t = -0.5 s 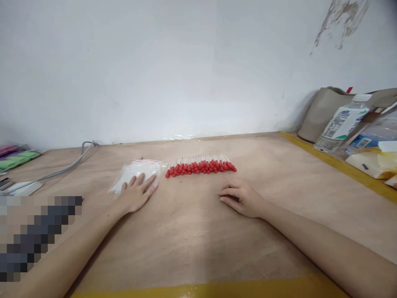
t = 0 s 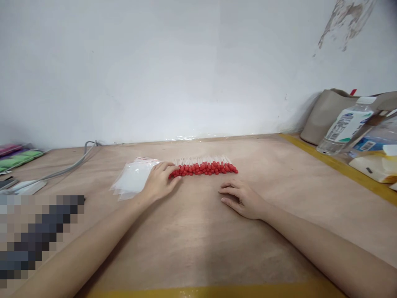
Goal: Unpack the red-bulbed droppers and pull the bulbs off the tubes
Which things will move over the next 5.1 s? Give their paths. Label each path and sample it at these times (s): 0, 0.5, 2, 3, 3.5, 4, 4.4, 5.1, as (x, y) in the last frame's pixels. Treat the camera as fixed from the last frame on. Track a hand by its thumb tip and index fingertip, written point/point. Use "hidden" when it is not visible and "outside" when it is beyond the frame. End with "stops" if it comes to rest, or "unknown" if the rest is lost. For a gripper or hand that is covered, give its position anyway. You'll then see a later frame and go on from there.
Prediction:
red dropper bulb: hidden (183, 164) (197, 194) (197, 194) (183, 187) (161, 177) hidden hidden
clear dropper tube: hidden (190, 159) (203, 192) (203, 193) (212, 183) (216, 178) (212, 182) (212, 182)
left hand: (179, 177)/(179, 169) (183, 164)/(185, 161) (199, 195)/(203, 189) (198, 196)/(204, 194) (186, 191)/(190, 191) (166, 179)/(165, 177) (169, 188)/(172, 185) (174, 171)/(172, 171)
right hand: (225, 200)/(218, 194) (225, 200)/(219, 193) (207, 196)/(201, 189) (211, 197)/(206, 198) (220, 187)/(212, 185) (222, 182)/(220, 185) (212, 196)/(213, 187) (214, 195)/(215, 186)

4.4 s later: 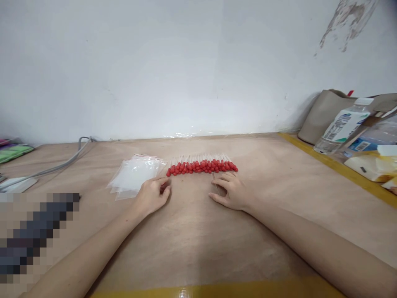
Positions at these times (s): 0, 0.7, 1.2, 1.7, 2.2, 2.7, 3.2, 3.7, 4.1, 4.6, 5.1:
red dropper bulb: hidden hidden (173, 164) (192, 194) (200, 197) (200, 201) (197, 203) (155, 174) (157, 179) hidden hidden
clear dropper tube: hidden hidden (177, 155) (208, 192) (209, 197) (208, 201) (208, 203) (223, 176) (219, 182) stops
left hand: (169, 186)/(171, 183) (174, 169)/(172, 168) (172, 168)/(171, 168) (186, 196)/(189, 193) (203, 200)/(207, 194) (201, 203)/(206, 200) (199, 206)/(203, 204) (155, 173)/(157, 169) (163, 178)/(160, 178) (165, 175)/(162, 172) (187, 163)/(181, 166)
right hand: (212, 194)/(213, 185) (214, 193)/(215, 184) (220, 187)/(218, 176) (213, 196)/(207, 186) (210, 199)/(203, 193) (211, 203)/(203, 200) (215, 205)/(207, 201) (229, 181)/(224, 177) (223, 182)/(220, 183) (215, 193)/(215, 183) (222, 188)/(222, 181)

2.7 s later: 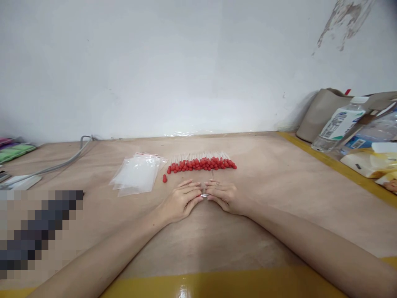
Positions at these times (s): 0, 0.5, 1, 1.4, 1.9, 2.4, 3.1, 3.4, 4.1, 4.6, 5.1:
red dropper bulb: (199, 196) (197, 198) (155, 171) (158, 176) hidden hidden (161, 178) stops
clear dropper tube: (207, 196) (207, 198) (222, 173) (217, 178) stops
red dropper bulb: hidden hidden hidden hidden hidden (182, 163) (192, 186) (196, 190) (201, 196) (199, 198) (175, 176)
clear dropper tube: hidden hidden hidden hidden hidden hidden (206, 184) (209, 189) (209, 196) (209, 198) (223, 173)
left hand: (200, 199)/(205, 196) (198, 202)/(202, 199) (156, 170)/(158, 167) (164, 175)/(161, 175) (165, 172)/(163, 169) (187, 161)/(181, 164) (191, 188)/(189, 189) (194, 192)/(195, 189) (203, 200)/(208, 195) (201, 202)/(205, 198) (173, 180)/(176, 175)
right hand: (210, 199)/(203, 195) (214, 200)/(206, 196) (228, 178)/(222, 174) (222, 179)/(218, 180) (214, 189)/(214, 180) (221, 184)/(221, 178) (215, 194)/(209, 176) (211, 191)/(205, 186) (211, 199)/(203, 194) (212, 200)/(206, 197) (231, 178)/(224, 171)

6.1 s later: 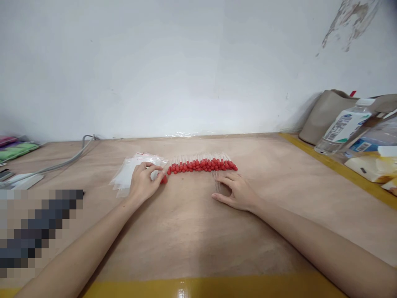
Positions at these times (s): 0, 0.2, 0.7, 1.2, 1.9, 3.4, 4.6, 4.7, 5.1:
red dropper bulb: hidden hidden (170, 167) (192, 189) (201, 197) (152, 168) (154, 176) stops
clear dropper tube: hidden hidden hidden (207, 185) (209, 196) (226, 174) (222, 181) stops
left hand: (164, 172)/(162, 169) (173, 169)/(169, 168) (174, 163)/(169, 169) (189, 191)/(187, 192) (202, 199)/(206, 195) (154, 169)/(153, 168) (200, 163)/(196, 160) (200, 161)/(196, 161) (190, 155)/(188, 158)
right hand: (215, 196)/(216, 181) (218, 199)/(218, 180) (219, 198)/(220, 180) (219, 194)/(216, 174) (209, 199)/(204, 193) (232, 178)/(227, 173) (229, 179)/(223, 176) stops

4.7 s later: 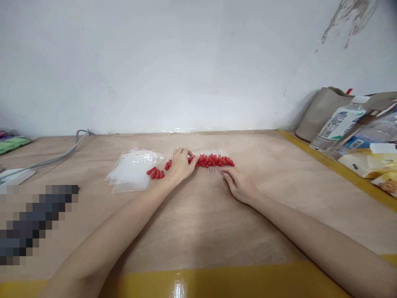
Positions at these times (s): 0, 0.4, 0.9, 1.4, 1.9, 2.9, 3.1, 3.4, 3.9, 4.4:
red dropper bulb: (190, 158) (187, 153) (193, 186) (196, 192) (201, 194) (174, 173) (150, 163) (153, 167) (154, 167) hidden
clear dropper tube: hidden (196, 149) (210, 186) (208, 191) (208, 193) (221, 170) (225, 170) (223, 175) (221, 173) (219, 172)
left hand: (197, 157)/(193, 156) (187, 151)/(185, 154) (189, 190)/(189, 187) (200, 199)/(204, 187) (201, 198)/(206, 190) (172, 176)/(176, 172) (154, 165)/(155, 161) (158, 170)/(154, 165) (164, 166)/(161, 165) (167, 164)/(162, 168)
right hand: (226, 174)/(219, 171) (225, 175)/(219, 171) (216, 191)/(210, 175) (212, 194)/(207, 190) (209, 198)/(202, 193) (228, 175)/(222, 169) (230, 174)/(225, 168) (229, 176)/(225, 175) (220, 183)/(220, 179) (210, 194)/(208, 175)

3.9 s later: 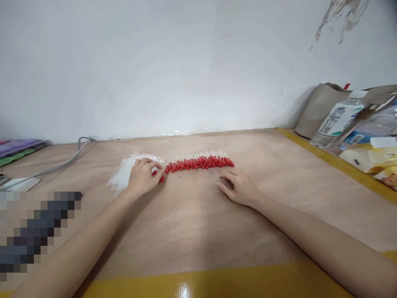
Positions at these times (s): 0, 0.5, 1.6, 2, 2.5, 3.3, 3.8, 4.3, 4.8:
clear dropper tube: (211, 179) (210, 177) (196, 179) stops
clear dropper tube: (213, 179) (212, 176) (198, 179) stops
clear dropper tube: (216, 178) (213, 176) (200, 179) stops
clear dropper tube: (218, 176) (215, 175) (201, 179) stops
clear dropper tube: (220, 175) (217, 174) (202, 179) stops
red dropper bulb: (167, 169) (168, 168) (174, 187) (192, 196) (195, 197) (195, 200) (194, 204) (185, 193) (150, 163)
clear dropper tube: hidden hidden (189, 174) (202, 195) (203, 196) (203, 200) (205, 203) (215, 182) (211, 172)
left hand: (164, 169)/(161, 169) (167, 167)/(163, 171) (175, 186)/(174, 189) (189, 199)/(193, 196) (197, 200)/(199, 195) (196, 204)/(200, 201) (194, 206)/(200, 207) (183, 194)/(186, 191) (152, 166)/(150, 161)
right hand: (220, 184)/(220, 180) (210, 196)/(208, 176) (212, 182)/(210, 170) (207, 199)/(201, 189) (206, 197)/(203, 196) (208, 202)/(203, 200) (210, 205)/(205, 203) (225, 186)/(219, 181) (217, 175)/(215, 177)

